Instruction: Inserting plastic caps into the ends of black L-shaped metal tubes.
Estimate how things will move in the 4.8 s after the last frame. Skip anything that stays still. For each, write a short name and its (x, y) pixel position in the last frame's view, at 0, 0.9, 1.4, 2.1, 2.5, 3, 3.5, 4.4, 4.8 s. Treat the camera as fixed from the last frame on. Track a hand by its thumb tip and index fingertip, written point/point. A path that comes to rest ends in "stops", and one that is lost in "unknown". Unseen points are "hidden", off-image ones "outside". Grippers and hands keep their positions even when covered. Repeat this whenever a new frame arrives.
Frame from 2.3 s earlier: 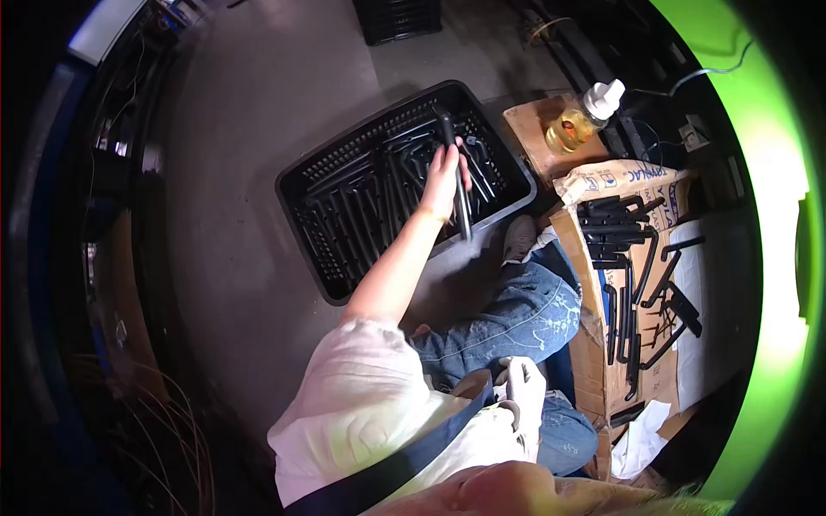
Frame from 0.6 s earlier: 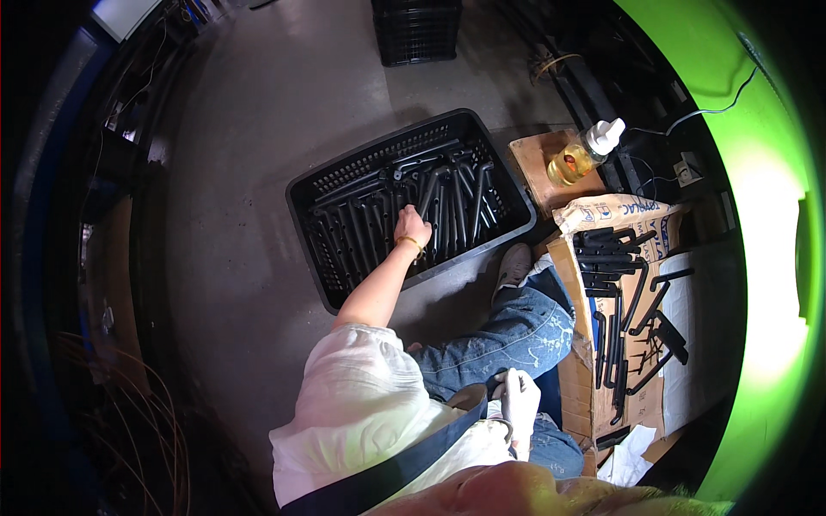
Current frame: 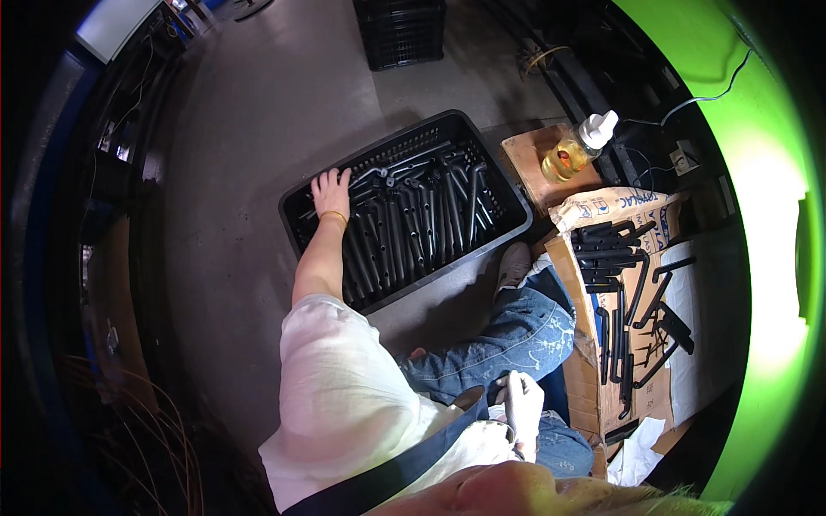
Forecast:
small bunch of black L-shaped tubes: (472, 200) (460, 189) (433, 171) (410, 166) (417, 165) (429, 184) hidden hidden hidden
left hand: (344, 189)/(345, 173) (475, 217)/(452, 188) (442, 160)/(422, 161) (412, 183)/(395, 166) (429, 191)/(424, 171) (559, 253)/(559, 268) outside (669, 451)/(668, 455) (595, 346)/(600, 348)
right hand: (512, 373)/(500, 384) (510, 372)/(498, 384) (510, 372)/(497, 384) (509, 372)/(497, 383) (507, 368)/(495, 380) (510, 381)/(500, 386) (528, 409)/(520, 407) (580, 471)/(579, 461) (579, 464)/(571, 456)

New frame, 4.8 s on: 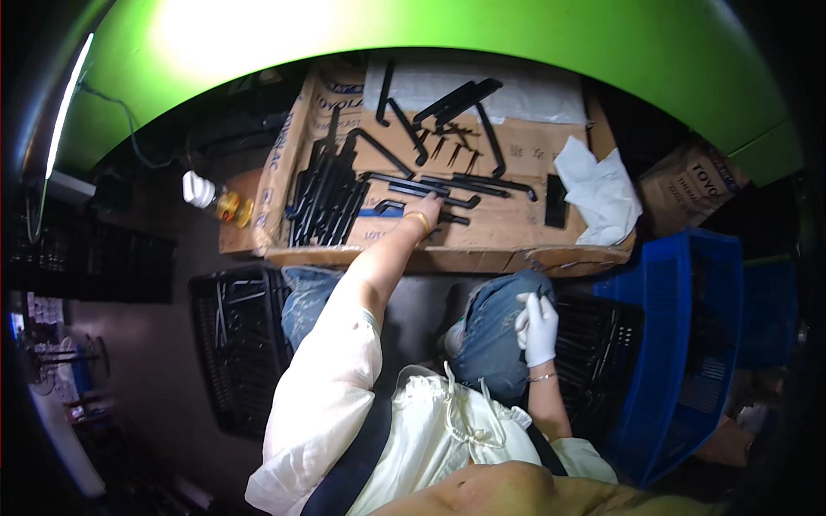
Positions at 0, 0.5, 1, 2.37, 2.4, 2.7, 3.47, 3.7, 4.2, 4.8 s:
black L-shaped tube: (423, 212) (449, 201) (443, 274) (439, 311) (438, 311) (439, 311) (443, 318) stops
small thin trimming blade: (539, 304) (539, 301) hidden (410, 357) stops
left hand: (430, 213)/(438, 206) (453, 210)/(463, 200) (430, 291)/(427, 258) (376, 335)/(415, 316) (376, 335)/(415, 316) (376, 337)/(412, 317) (375, 334)/(420, 325) stops
right hand: (533, 295)/(519, 300) (532, 294)/(519, 298) (472, 308)/(463, 295) (417, 365)/(423, 363) (417, 365)/(423, 363) (415, 368)/(421, 364) stops

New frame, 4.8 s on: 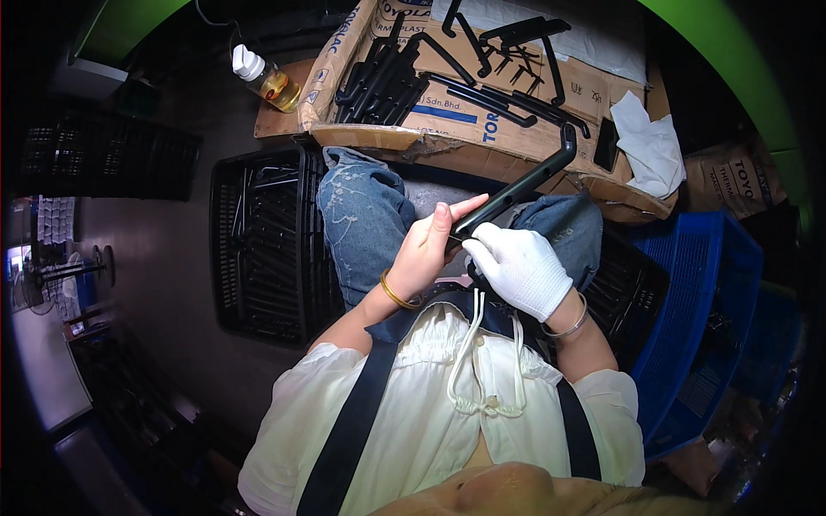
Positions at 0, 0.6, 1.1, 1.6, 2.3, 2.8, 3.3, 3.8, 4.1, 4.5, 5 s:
black L-shaped tube: (515, 191) (512, 163) (496, 170) (477, 164) (481, 165) (487, 167) (553, 141) (563, 116) (580, 113) (570, 127) (573, 158)
white cloth: (648, 146) (648, 146) (648, 146) (648, 146) (648, 146) (648, 146) (650, 147) (657, 143) (566, 110) (542, 142) (557, 140)
small thin trimming blade: (462, 239) hidden hidden (476, 224) (475, 227) (524, 229) hidden hidden hidden hidden hidden
left hand: (445, 200)/(482, 198) (480, 242)/(479, 194) (476, 223)/(481, 212) (464, 223)/(468, 193) (468, 225)/(461, 193) (475, 218)/(466, 193) (535, 184)/(529, 161) (552, 160)/(541, 140) (569, 167)/(559, 138) (554, 173)/(551, 145) (557, 192)/(553, 164)
right hand: (473, 251)/(479, 247) (487, 194)/(486, 192) (480, 205)/(469, 194) (483, 232)/(486, 235) (477, 236)/(481, 240) (509, 220)/(515, 218) (665, 179)/(682, 189) (661, 152)/(664, 156) (567, 134)/(566, 136) (561, 127)/(567, 120) (591, 115)/(601, 107)

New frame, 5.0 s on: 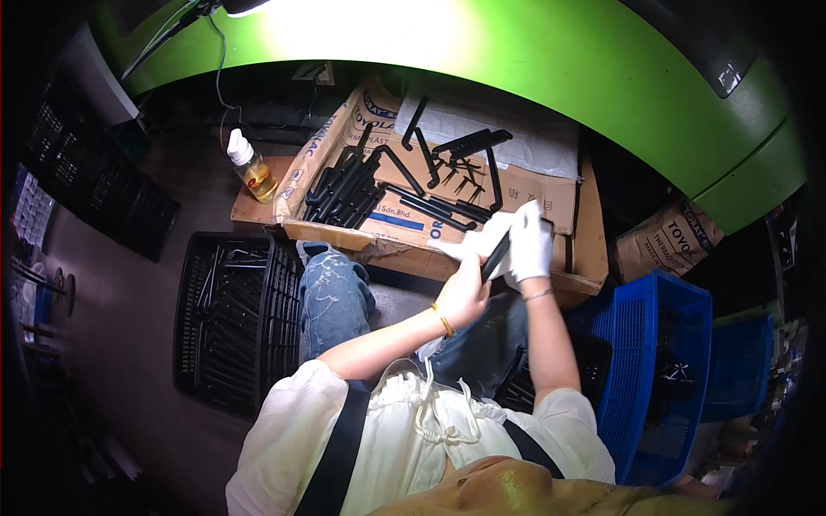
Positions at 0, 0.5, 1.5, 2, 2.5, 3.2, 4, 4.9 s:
black L-shaped tube: (499, 253) (459, 250) (413, 297) (396, 309) (430, 301) (437, 282) (428, 270) (430, 281)
white cloth: (488, 240) (586, 259) (574, 270) stops
left hand: (487, 282)/(483, 260) (444, 278)/(450, 279) (413, 291)/(432, 287) (394, 285)/(422, 291) (411, 317)/(429, 314) (413, 317)/(433, 313) (413, 304)/(425, 302) (421, 320)/(434, 306)
right hand: (517, 215)/(527, 207) (597, 298)/(599, 297) (429, 259)/(424, 249) (440, 290)/(435, 290) (452, 254)/(461, 263) (453, 240)/(447, 249) (423, 251)/(437, 264) (426, 251)/(439, 263)

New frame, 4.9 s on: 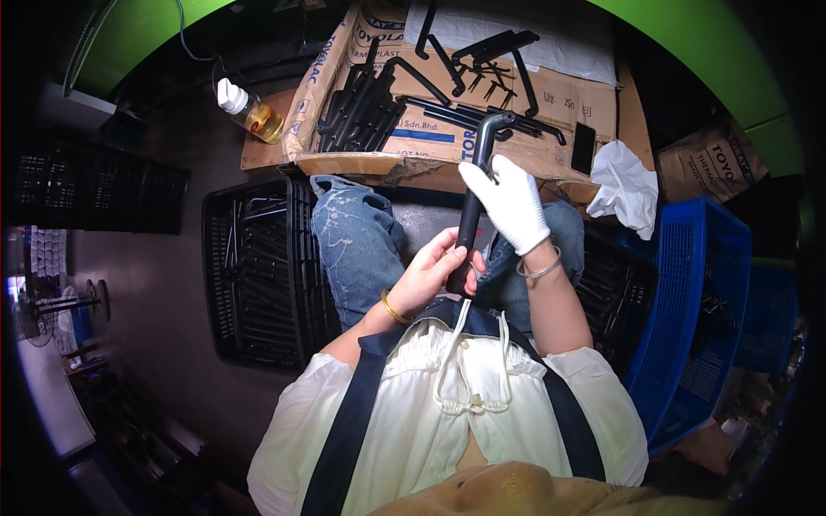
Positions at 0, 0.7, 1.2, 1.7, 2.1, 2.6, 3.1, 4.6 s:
black L-shaped tube: (472, 204) (462, 217) (404, 281) (410, 290) (412, 291) (414, 292) (407, 250) (408, 262)
small thin trimming blade: hidden hidden hidden (455, 250) (454, 250) (452, 253) (479, 223) (440, 214)
left hand: (465, 252)/(478, 232) (448, 258)/(468, 242) (429, 245)/(431, 226) (435, 244)/(445, 237) (443, 248)/(449, 245) (444, 251)/(448, 248) (416, 223)/(422, 220) (351, 216)/(386, 234)
right hand: (464, 170)/(480, 183) (503, 166)/(512, 153) (453, 242)/(452, 232) (460, 260)/(462, 255) (462, 258)/(462, 254) (461, 261)/(462, 259) (473, 231)/(474, 224) (428, 222)/(423, 206)

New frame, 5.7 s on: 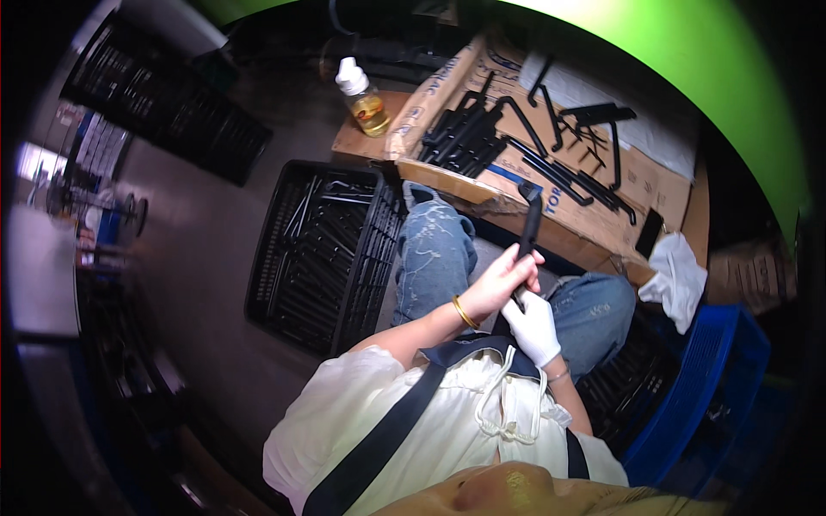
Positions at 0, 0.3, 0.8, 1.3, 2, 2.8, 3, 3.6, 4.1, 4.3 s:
black L-shaped tube: (528, 241) (318, 202) hidden hidden hidden hidden hidden hidden hidden hidden
black L-shaped tube: hidden hidden (480, 154) (478, 150) (548, 200) (533, 211) (532, 209) (527, 210) (557, 229) (539, 225)
small thin trimming blade: (537, 288) (537, 296) (538, 290) (549, 290) (548, 226) (519, 275) (518, 275) (515, 277) (550, 257) hidden
left hand: (527, 253)/(538, 260) (332, 181)/(339, 186) (445, 132)/(443, 122) (474, 136)/(468, 133) (516, 255)/(524, 238) (509, 277)/(515, 238) (509, 277)/(513, 239) (511, 276)/(510, 240) (522, 274)/(533, 286) (505, 252)/(531, 262)
right hand: (500, 300)/(507, 308) (523, 291)/(517, 294) (533, 297)/(532, 290) (542, 294)/(541, 287) (523, 230)/(537, 219) (521, 285)/(526, 290) (521, 285)/(526, 291) (513, 287)/(519, 293) (535, 258)/(545, 257) (557, 270)/(557, 260)

